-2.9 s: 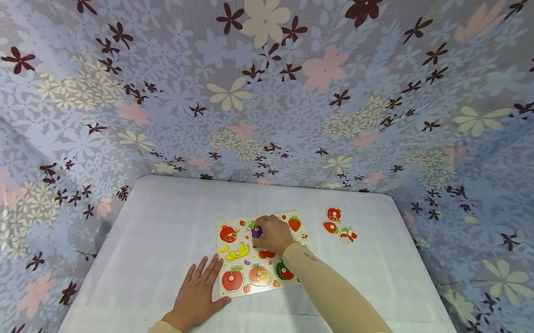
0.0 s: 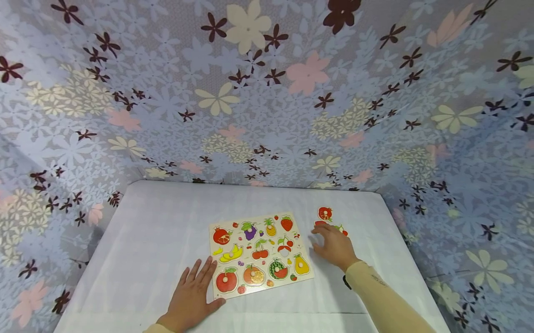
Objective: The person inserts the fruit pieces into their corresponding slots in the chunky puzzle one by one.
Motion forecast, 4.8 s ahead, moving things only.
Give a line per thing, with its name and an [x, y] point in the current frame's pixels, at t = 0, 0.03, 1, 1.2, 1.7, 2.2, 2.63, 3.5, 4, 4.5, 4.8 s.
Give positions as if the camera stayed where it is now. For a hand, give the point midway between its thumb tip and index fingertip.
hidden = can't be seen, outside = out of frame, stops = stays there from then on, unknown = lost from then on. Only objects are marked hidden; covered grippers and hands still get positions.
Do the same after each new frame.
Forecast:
red and white lychee puzzle piece: [342, 230] [342, 230] [339, 233] [339, 232] [339, 233] [337, 235] [335, 238] [314, 239] [296, 241] [287, 245] [285, 245]
right hand: [318, 238] [321, 238] [344, 235] [344, 235] [343, 235] [342, 237] [341, 240] [320, 242] [301, 244] [292, 247] [290, 248]

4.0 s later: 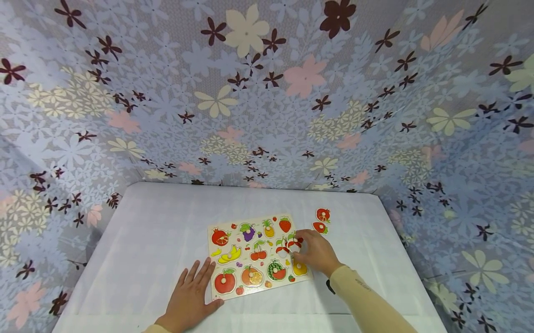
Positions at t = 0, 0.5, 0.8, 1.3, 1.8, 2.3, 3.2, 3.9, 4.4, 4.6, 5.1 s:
red and white lychee puzzle piece: [294, 242] [285, 246] stops
right hand: [299, 245] [290, 248] [289, 249] [287, 249] [287, 250] [288, 250] [299, 240] [324, 233] [322, 233] [320, 235] [317, 237]

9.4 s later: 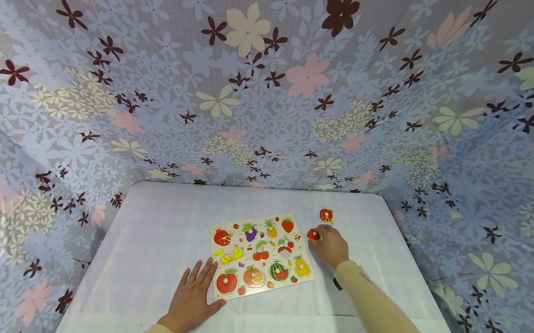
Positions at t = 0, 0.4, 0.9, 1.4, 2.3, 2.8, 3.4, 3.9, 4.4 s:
red strawberry puzzle piece: [315, 234] [314, 234] [314, 234] [313, 235] [319, 237] [312, 234] [295, 227] [289, 225] [289, 225]
right hand: [318, 235] [316, 235] [320, 236] [315, 236] [321, 239] [314, 235] [298, 231] [292, 228] [292, 226]

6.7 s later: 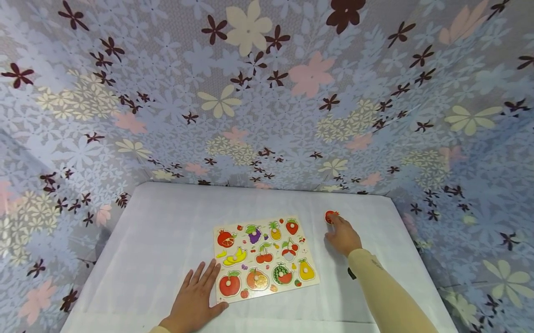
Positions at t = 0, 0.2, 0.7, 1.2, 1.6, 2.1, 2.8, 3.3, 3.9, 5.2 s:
red pomegranate puzzle piece: [331, 217] [332, 217] [327, 227] [327, 227] [327, 227] [328, 231] [327, 235] [323, 235] [307, 233] [245, 235]
right hand: [335, 223] [334, 223] [330, 228] [332, 227] [332, 228] [333, 232] [332, 235] [327, 236] [311, 236] [252, 238]

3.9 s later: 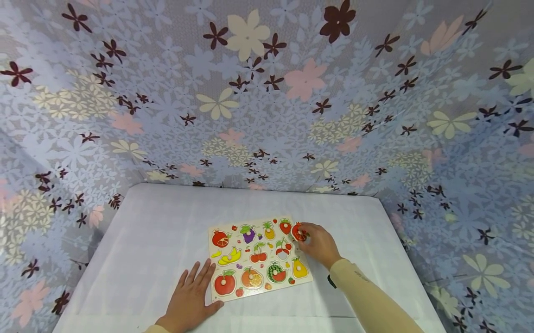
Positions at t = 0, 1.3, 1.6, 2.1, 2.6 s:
red pomegranate puzzle piece: [300, 232] [241, 234] [233, 236] [224, 238] hidden
right hand: [304, 235] [247, 237] [239, 238] [232, 240] unknown

